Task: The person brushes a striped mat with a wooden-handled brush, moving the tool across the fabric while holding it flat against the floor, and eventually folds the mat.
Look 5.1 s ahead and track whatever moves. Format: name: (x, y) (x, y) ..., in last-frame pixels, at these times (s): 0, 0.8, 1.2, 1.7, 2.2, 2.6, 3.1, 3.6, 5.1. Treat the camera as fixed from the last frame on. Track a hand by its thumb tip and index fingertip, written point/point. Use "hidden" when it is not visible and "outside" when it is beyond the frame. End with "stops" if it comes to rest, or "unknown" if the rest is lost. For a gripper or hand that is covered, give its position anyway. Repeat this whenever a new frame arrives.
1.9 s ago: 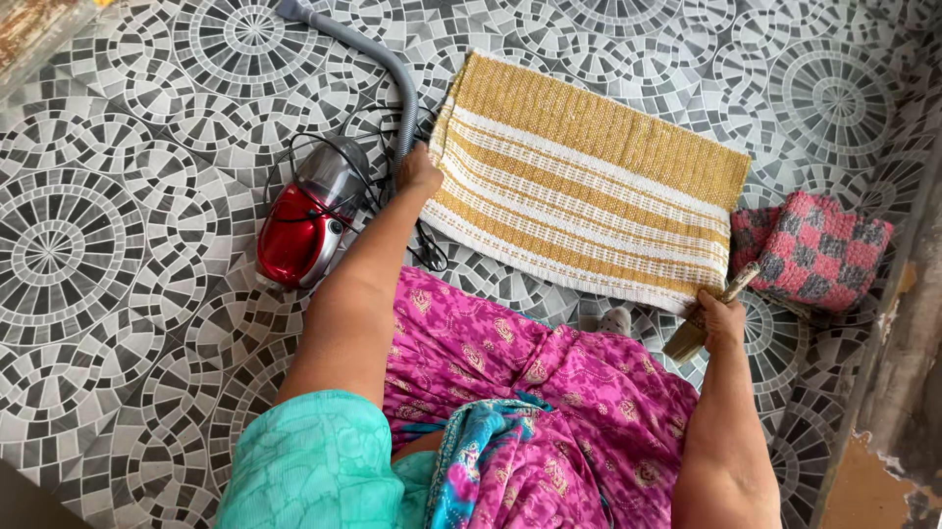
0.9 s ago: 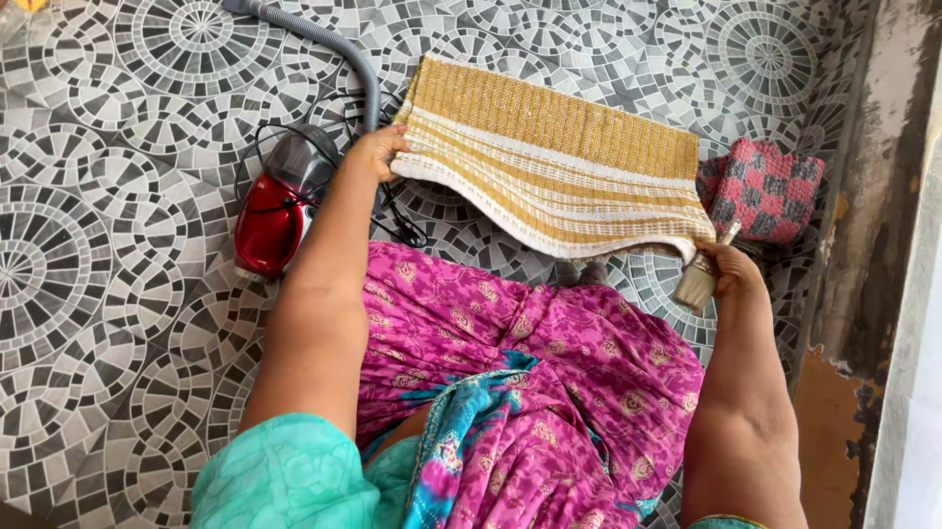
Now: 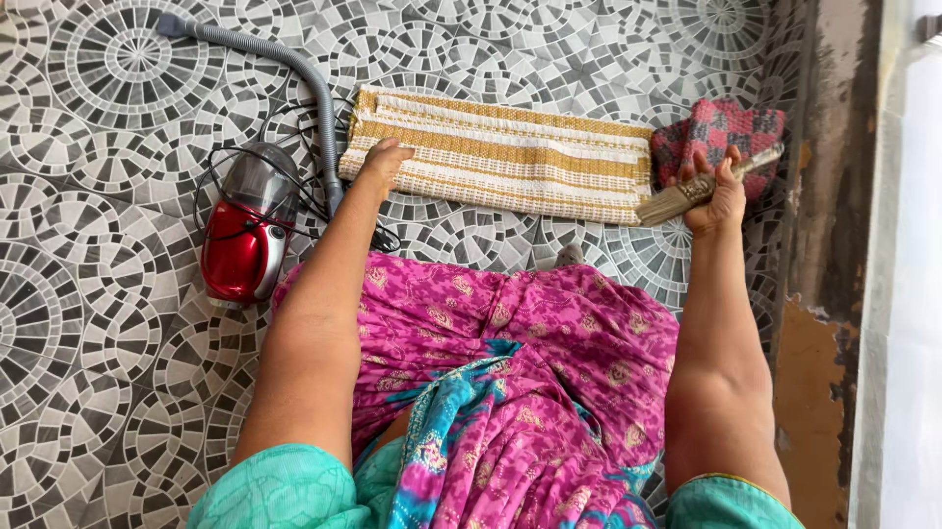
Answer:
yellow and white striped mat: (500, 154) (474, 148) stops
wooden-handled brush: (704, 187) (750, 111) (681, 148) (600, 224) (599, 210) (601, 218) (592, 217) (542, 197) (588, 132)
left hand: (416, 149)/(401, 136) (619, 65)/(618, 54) (549, 170)/(544, 169) (549, 198)/(540, 166) (542, 203)/(533, 169) (509, 178)/(505, 154) (482, 160)/(474, 137) (464, 157)/(458, 136) (503, 170)/(478, 145)
right hand: (739, 154)/(738, 148) (757, 37)/(756, 43) (660, 137)/(660, 139) (576, 220)/(575, 198) (581, 198)/(576, 180) (584, 207)/(589, 182) (575, 210)/(577, 187) (523, 194)/(522, 178) (577, 128)/(576, 125)

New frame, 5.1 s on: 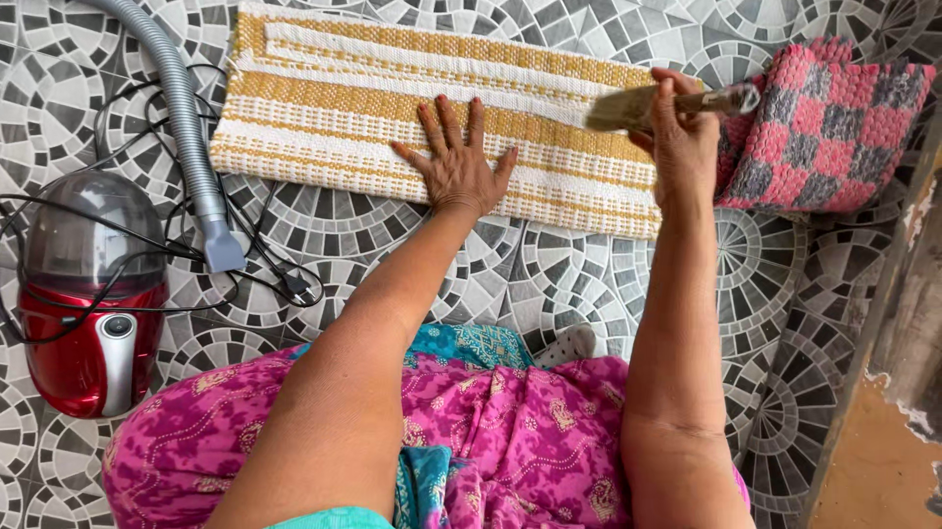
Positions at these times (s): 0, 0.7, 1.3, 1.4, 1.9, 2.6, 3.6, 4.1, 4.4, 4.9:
wooden-handled brush: (670, 104) (632, 90) (723, 132) (691, 147) (680, 221) (657, 221) (623, 199) (664, 181) (569, 188) (571, 123)
left hand: (513, 150)/(475, 99) (514, 155)/(479, 105) (514, 158)/(481, 107) (515, 158)/(481, 108) (510, 158)/(477, 112) (509, 160)/(477, 113) (504, 160)/(472, 114) (504, 159)/(473, 113) (504, 158)/(472, 110) (493, 151)/(469, 106)
right hand: (652, 95)/(651, 82) (631, 81)/(634, 72) (701, 125)/(704, 114) (688, 140)/(694, 131) (675, 216)/(677, 207) (649, 218)/(655, 207) (611, 202)/(612, 189) (635, 181)/(638, 164) (551, 183)/(553, 167) (553, 121)/(562, 98)

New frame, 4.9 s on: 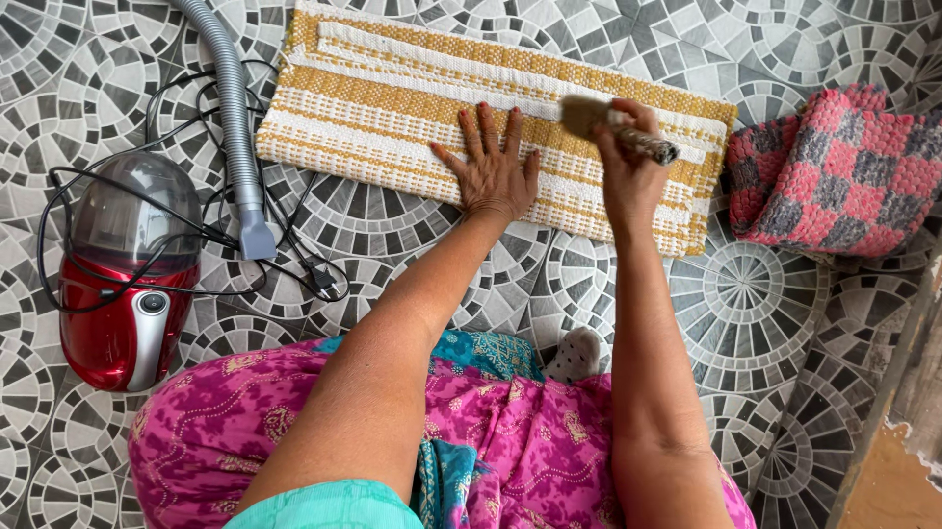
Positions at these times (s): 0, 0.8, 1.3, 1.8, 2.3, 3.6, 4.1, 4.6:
wooden-handled brush: (618, 131) (518, 120) (472, 74) (428, 47) (394, 46) (446, 140) (452, 170) (450, 183)
left hand: (535, 155)/(514, 110) (511, 131)/(502, 104) (478, 72)/(478, 69) (449, 47)/(442, 46) (408, 34)/(403, 38) (442, 127)/(438, 122) (446, 157)/(444, 150) (445, 168)/(443, 162)
right hand: (599, 128)/(610, 106) (541, 144)/(551, 101) (557, 160)/(583, 138) (525, 177)/(545, 147) (521, 175)/(544, 145) stops

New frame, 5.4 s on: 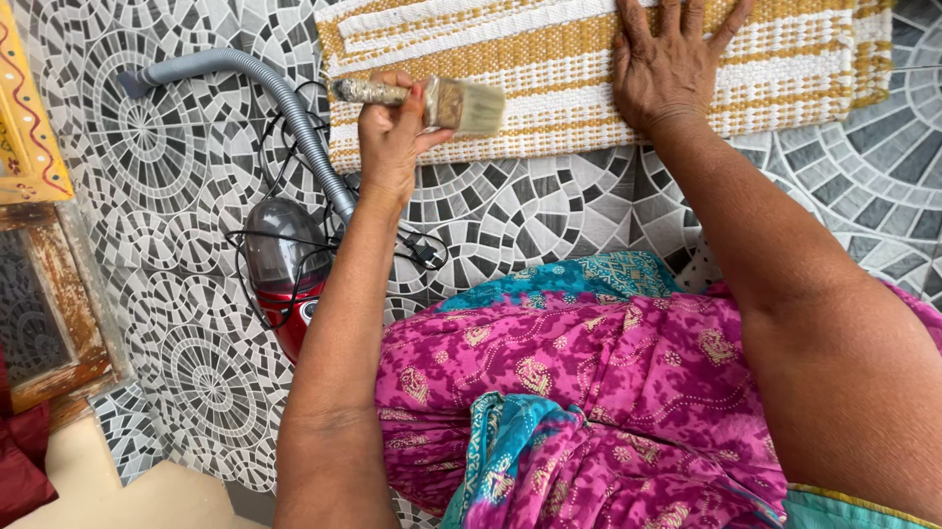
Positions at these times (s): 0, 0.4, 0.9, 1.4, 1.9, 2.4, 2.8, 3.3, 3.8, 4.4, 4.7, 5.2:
wooden-handled brush: (424, 101) (417, 111) (433, 117) (423, 57) (397, 22) outside (297, 15) (272, 39) (272, 46) (320, 56) (273, 87) (282, 107)
left hand: (428, 94)/(426, 91) (420, 100)/(419, 96) (435, 101)/(430, 100) (421, 51)/(419, 47) (398, 4)/(401, 7) outside outside (275, 20)/(273, 25) (269, 28)/(263, 28) (299, 49)/(299, 46) (266, 70)/(266, 70) (272, 91)/(273, 89)
right hand: (620, 35)/outside (616, 38)/outside (585, 92)/(583, 33) (545, 92)/(550, 48) (531, 88)/(536, 37) (530, 86)/(534, 34) (528, 84)/(531, 32) (529, 75)/(534, 24) (527, 67)/(534, 16) stops

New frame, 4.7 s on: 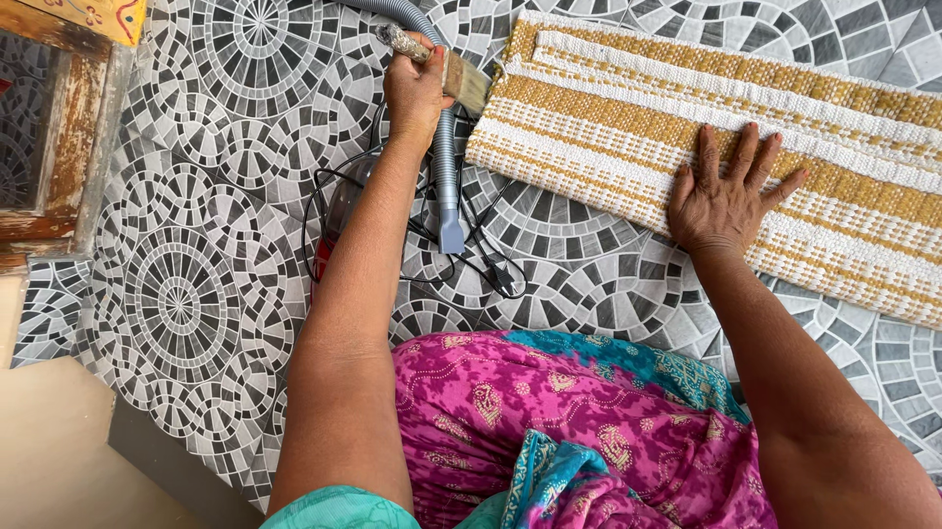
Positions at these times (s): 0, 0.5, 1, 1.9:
wooden-handled brush: (440, 68) (439, 88) (423, 107) (558, 137)
left hand: (445, 51)/(442, 49) (441, 72)/(439, 69) (430, 92)/(428, 89) (570, 135)/(564, 130)

